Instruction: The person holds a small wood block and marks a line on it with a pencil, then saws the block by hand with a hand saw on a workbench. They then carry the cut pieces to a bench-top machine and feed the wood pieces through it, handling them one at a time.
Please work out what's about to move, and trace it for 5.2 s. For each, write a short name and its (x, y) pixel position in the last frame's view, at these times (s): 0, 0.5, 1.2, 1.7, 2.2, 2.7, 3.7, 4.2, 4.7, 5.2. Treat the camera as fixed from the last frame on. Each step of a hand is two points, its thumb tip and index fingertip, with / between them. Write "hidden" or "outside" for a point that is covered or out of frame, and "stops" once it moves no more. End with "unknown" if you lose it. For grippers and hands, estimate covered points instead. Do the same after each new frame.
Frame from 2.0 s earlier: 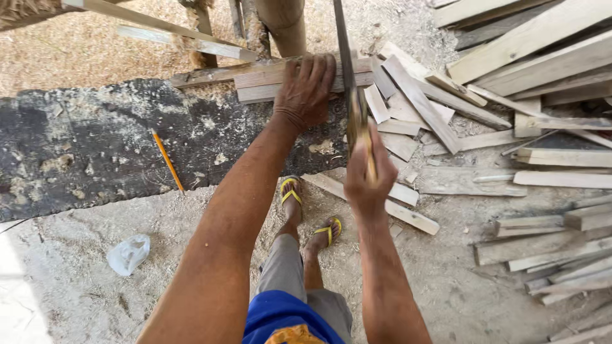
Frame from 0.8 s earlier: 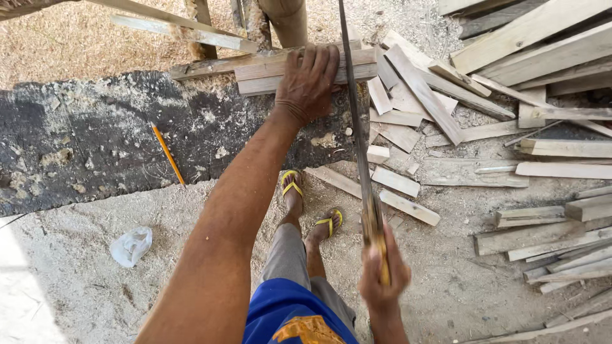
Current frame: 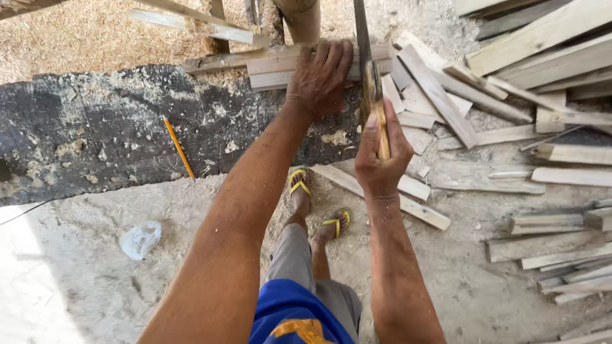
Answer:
hand saw with wooden handle: (367, 65) (365, 62) (373, 163) (375, 165) (375, 159) (375, 149) (377, 126) (376, 110) (374, 90) (463, 116)
left hand: (340, 94)/(342, 43) (337, 87)/(344, 41) (343, 93)/(345, 45) (339, 90)/(347, 45) (343, 71)/(352, 37) (345, 75)/(353, 39) (347, 71)/(354, 37) (340, 82)/(353, 40) (362, 58)/(354, 33) (347, 78)/(356, 44)
right hand: (371, 135)/(382, 112) (371, 137)/(379, 114) (384, 258)/(399, 231) (389, 259)/(398, 234) (384, 246)/(391, 224) (384, 238)/(391, 213) (389, 207)/(389, 185) (382, 178)/(382, 161) (379, 164)/(380, 146) (448, 234)/(459, 204)

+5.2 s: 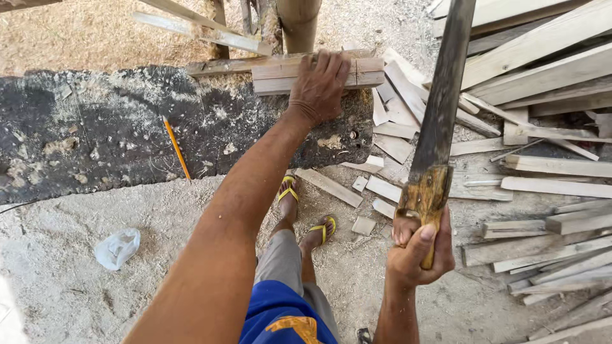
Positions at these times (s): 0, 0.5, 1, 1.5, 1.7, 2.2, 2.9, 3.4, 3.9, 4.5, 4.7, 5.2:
hand saw with wooden handle: (440, 124) (400, 135) (385, 129) (462, 165) (422, 124) (385, 76) (379, 85) (352, 90) (348, 103) (348, 135) (348, 151) (348, 149)
small wood block with saw cuts: (318, 75) (315, 77) (318, 77) (328, 88) (326, 121) (315, 82) (312, 74) (321, 78) (323, 79) (319, 76) stops
left hand: (334, 89)/(343, 58) (296, 98)/(280, 49) (313, 91)/(328, 53) (328, 105)/(324, 89) (333, 118)/(313, 99) (316, 65)/(291, 98) (299, 68)/(274, 87) (332, 75)/(323, 65) (335, 70)/(326, 69) (331, 65)/(321, 66) stops
right hand: (428, 230)/(437, 203) (397, 237)/(403, 213) (385, 226)/(396, 203) (435, 259)/(445, 240) (407, 222)/(417, 201) (394, 141)/(402, 116) (387, 153)/(394, 131) (363, 161)/(372, 140) (355, 166)/(366, 145) (358, 205)/(366, 181) (361, 236)/(371, 211) (357, 233)/(366, 206)

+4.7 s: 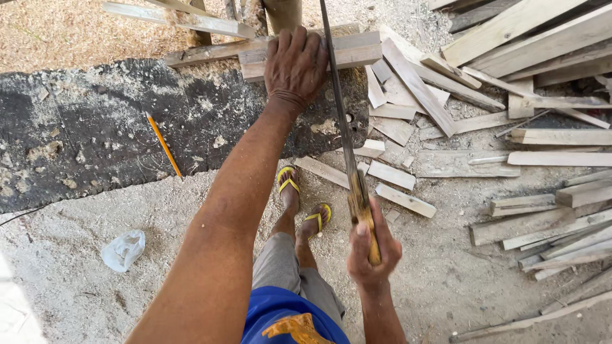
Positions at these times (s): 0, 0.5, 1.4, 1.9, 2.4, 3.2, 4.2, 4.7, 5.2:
hand saw with wooden handle: (345, 134) (344, 132) (340, 99) (339, 91) (338, 91) (337, 69) (331, 36) (331, 45) (333, 55)
left hand: (323, 43)/(312, 45) (322, 45)/(311, 44) (315, 64)/(310, 31) (314, 72)/(310, 39) (312, 71)/(310, 37) (306, 67)/(308, 36) (310, 69)/(311, 38) (308, 70)/(310, 38) (306, 65)/(309, 37)
right hand: (364, 223)/(373, 195) (360, 219)/(367, 191) (350, 175)/(360, 149) (350, 162)/(357, 138) (350, 161)/(357, 139) (348, 133)/(349, 111) (342, 105)/(350, 82) (341, 119)/(347, 94) (343, 128)/(347, 105)

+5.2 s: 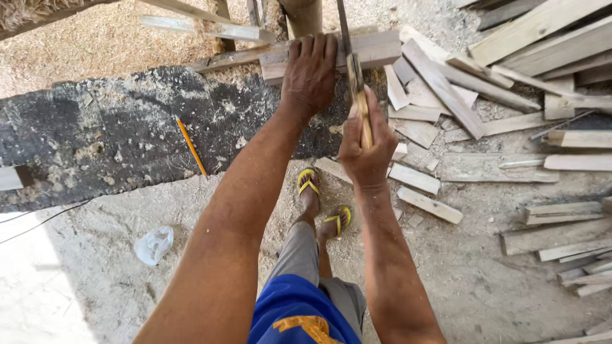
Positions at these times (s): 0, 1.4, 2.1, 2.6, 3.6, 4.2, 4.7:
hand saw with wooden handle: (350, 57) (357, 85) (362, 112) (365, 120) (366, 61) (404, 163) (145, 99)
small wood block with saw cuts: (330, 57) (334, 57) (342, 54) (343, 54) (343, 56) (297, 116) (204, 158)
left hand: (324, 69)/(327, 40) (326, 69)/(329, 40) (334, 65)/(339, 34) (332, 65)/(338, 35) (341, 68)/(343, 36) (306, 130)/(289, 119) (201, 158)/(212, 168)
right hand: (359, 130)/(364, 107) (367, 140)/(377, 113) (375, 183)/(378, 163) (380, 190)/(384, 171) (383, 115)/(386, 92) (405, 244)/(431, 222) (244, 160)/(217, 142)

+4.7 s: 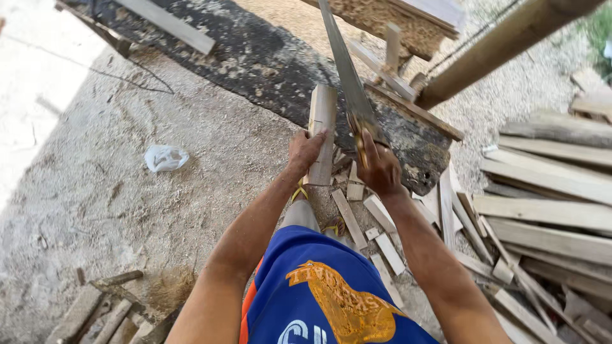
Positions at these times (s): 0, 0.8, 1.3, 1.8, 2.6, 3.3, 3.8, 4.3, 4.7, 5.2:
hand saw with wooden handle: (350, 86) (265, 50) (240, 48) (240, 48) hidden hidden hidden hidden hidden hidden
small wood block with saw cuts: (320, 134) (204, 95) (144, 94) (70, 132) outside outside outside outside outside outside
left hand: (324, 132)/(313, 142) (195, 94)/(208, 99) (137, 95)/(149, 98) (71, 131)/(82, 142) outside outside outside outside outside outside
right hand: (360, 150)/(367, 131) (289, 117)/(275, 90) (152, 88)/(175, 98) (82, 123)/(100, 134) outside outside outside outside outside outside

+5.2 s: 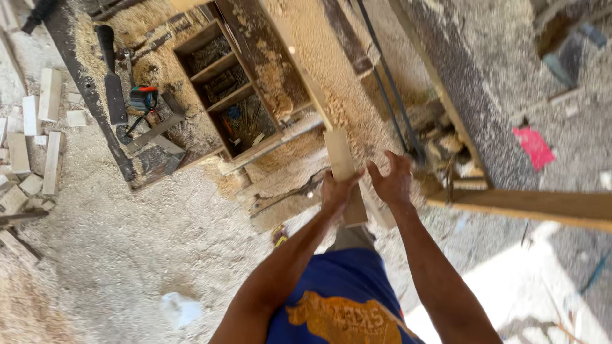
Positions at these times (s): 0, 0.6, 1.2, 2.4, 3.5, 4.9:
small wood block with saw cuts: (344, 176) (360, 179) (402, 168) (413, 187) (373, 196) (159, 171)
long sawdust-covered wooden plank: (330, 96) (338, 103) (369, 97) (393, 121) (392, 127) (310, 90)
left hand: (363, 169)/(339, 170) (379, 174)/(349, 178) (421, 159)/(385, 158) (432, 186)/(398, 182) (390, 193)/(366, 195) (162, 170)/(150, 156)
right hand: (371, 166)/(388, 152) (371, 174)/(381, 167) (405, 155)/(407, 152) (423, 183)/(420, 175) (380, 172)/(373, 166) (216, 143)/(214, 145)

